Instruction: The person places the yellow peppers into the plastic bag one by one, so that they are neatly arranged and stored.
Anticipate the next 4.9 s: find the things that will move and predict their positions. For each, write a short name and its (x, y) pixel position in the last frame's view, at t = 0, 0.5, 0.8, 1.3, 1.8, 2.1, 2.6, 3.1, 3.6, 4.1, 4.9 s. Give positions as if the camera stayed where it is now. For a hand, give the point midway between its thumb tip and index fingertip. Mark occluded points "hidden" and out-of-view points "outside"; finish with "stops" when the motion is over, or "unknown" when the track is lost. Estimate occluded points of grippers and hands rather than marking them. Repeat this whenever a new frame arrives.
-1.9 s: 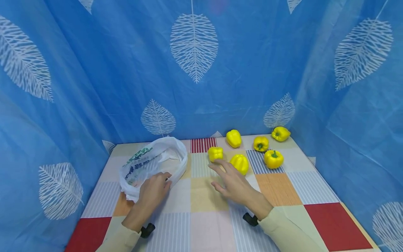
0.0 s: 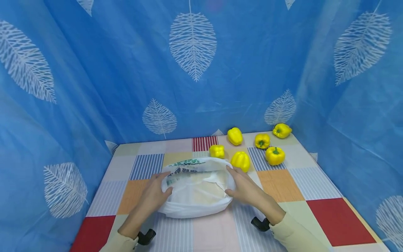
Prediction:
white plastic bag: (196, 187) (205, 189) (209, 189) (211, 190) (211, 190) (212, 190) (214, 189) (216, 189) (215, 191) stops
yellow bell pepper: (241, 162) (241, 162) (241, 162) (244, 160) (245, 159) (247, 154) (242, 147) (225, 156) (210, 172) (200, 177) (196, 176)
left hand: (171, 181) (178, 184) (179, 183) (181, 183) (181, 184) (182, 183) (185, 183) (188, 183) (190, 183) stops
right hand: (228, 180) (232, 182) (241, 170) (243, 159) (246, 157) (250, 152) (243, 145) (228, 155) (209, 173) (199, 177) (195, 178)

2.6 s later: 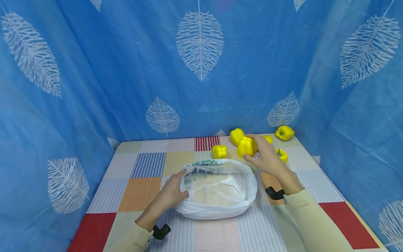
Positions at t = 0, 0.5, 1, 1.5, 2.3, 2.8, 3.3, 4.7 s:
yellow bell pepper: (246, 147) (230, 156) (214, 172) (204, 177) (199, 176) stops
right hand: (247, 146) (232, 156) (213, 173) (202, 177) (198, 177) (201, 166) (214, 146) (220, 142)

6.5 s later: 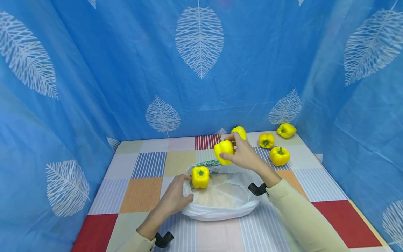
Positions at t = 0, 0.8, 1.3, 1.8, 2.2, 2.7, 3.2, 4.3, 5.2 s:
yellow bell pepper: (224, 152) (220, 172) (216, 175) stops
right hand: (225, 148) (220, 172) (217, 176) (217, 176) (218, 173) (227, 157) (240, 146) (271, 147) (277, 154)

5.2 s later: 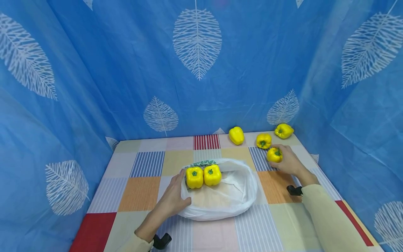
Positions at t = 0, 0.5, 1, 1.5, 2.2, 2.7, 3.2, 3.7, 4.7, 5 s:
yellow bell pepper: (275, 155) (276, 155) (276, 155) (276, 154) (272, 153) (267, 155) (261, 156) (257, 158) (245, 165) (240, 168)
right hand: (274, 155) (275, 155) (275, 154) (274, 152) (269, 152) (264, 153) (258, 155) (253, 156) (240, 165) (235, 169)

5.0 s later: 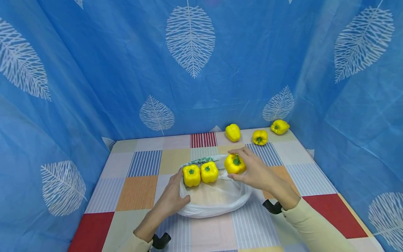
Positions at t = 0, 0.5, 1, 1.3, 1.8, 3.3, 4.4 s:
yellow bell pepper: (235, 165) (229, 166) (227, 167) (227, 166) stops
right hand: (231, 165) (225, 168) (225, 169) (225, 169) (225, 169) (223, 169) (241, 136)

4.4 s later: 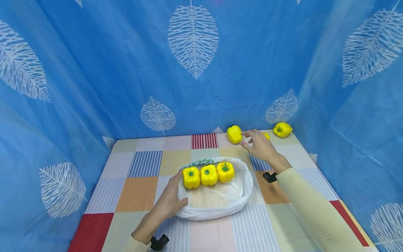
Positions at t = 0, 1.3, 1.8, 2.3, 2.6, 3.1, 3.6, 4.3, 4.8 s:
yellow bell pepper: (234, 134) (234, 136) (236, 138) (238, 140) (239, 141) (240, 141) (243, 141) (244, 147) (237, 157)
right hand: (243, 139) (233, 135) (236, 138) (239, 139) (238, 140) (238, 139) (241, 139) (242, 143) (234, 153)

